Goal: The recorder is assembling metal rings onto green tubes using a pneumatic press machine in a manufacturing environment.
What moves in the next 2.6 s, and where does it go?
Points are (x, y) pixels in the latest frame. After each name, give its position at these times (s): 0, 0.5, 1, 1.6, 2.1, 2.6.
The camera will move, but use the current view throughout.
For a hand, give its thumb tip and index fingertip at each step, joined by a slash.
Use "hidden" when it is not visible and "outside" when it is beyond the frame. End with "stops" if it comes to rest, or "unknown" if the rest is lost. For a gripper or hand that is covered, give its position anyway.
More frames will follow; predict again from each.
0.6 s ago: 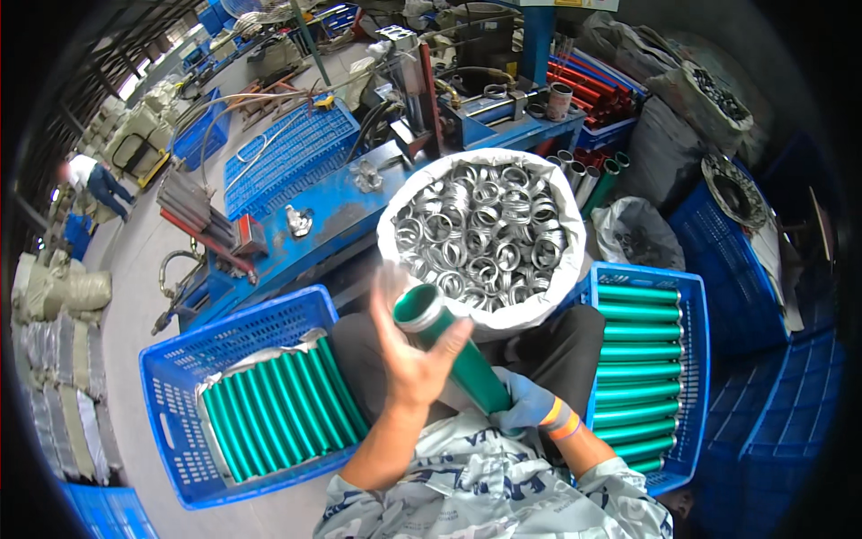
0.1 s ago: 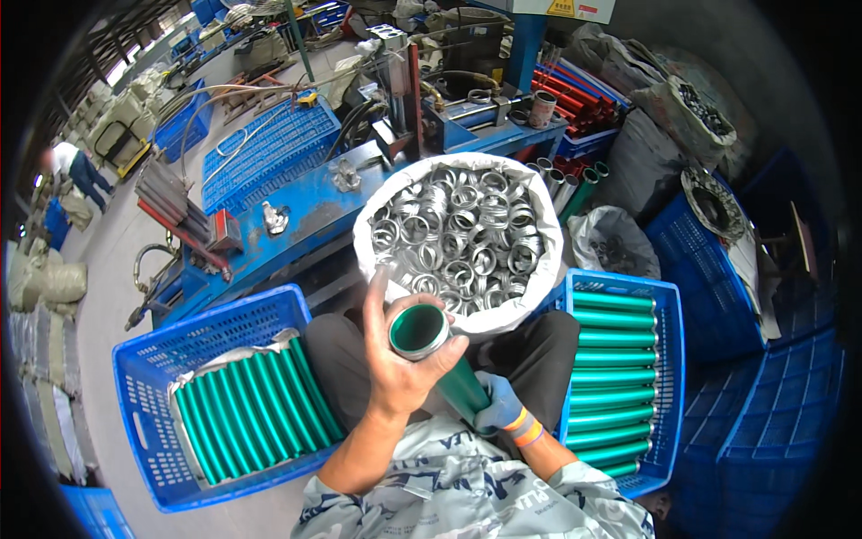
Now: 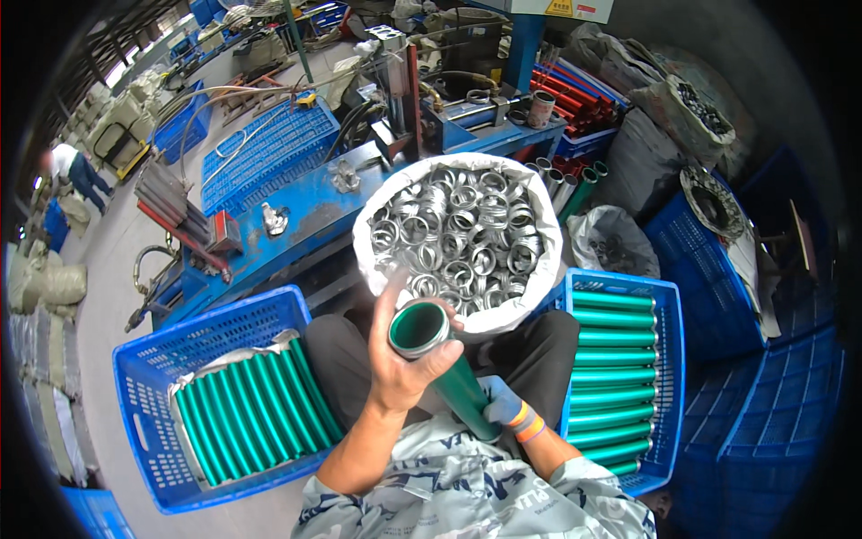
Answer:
green tube: (454, 379) (427, 337) (476, 360) (456, 374) (624, 371) (632, 496)
silver metal ring: (420, 329) (373, 342) hidden hidden hidden (575, 507)
silver metal ring: hidden hidden (440, 311) (410, 310) (657, 286) (688, 480)
left hand: (459, 350)/(404, 269) (475, 346)/(461, 272) (484, 329)/(411, 251) (455, 324)/(403, 257) (428, 287)/(424, 270) (380, 309)/(373, 300)
right hand: (479, 426)/(453, 394) (497, 319)/(478, 297) (470, 409)/(464, 341) (487, 429)/(447, 402) (609, 382)/(631, 355) (639, 485)/(662, 496)

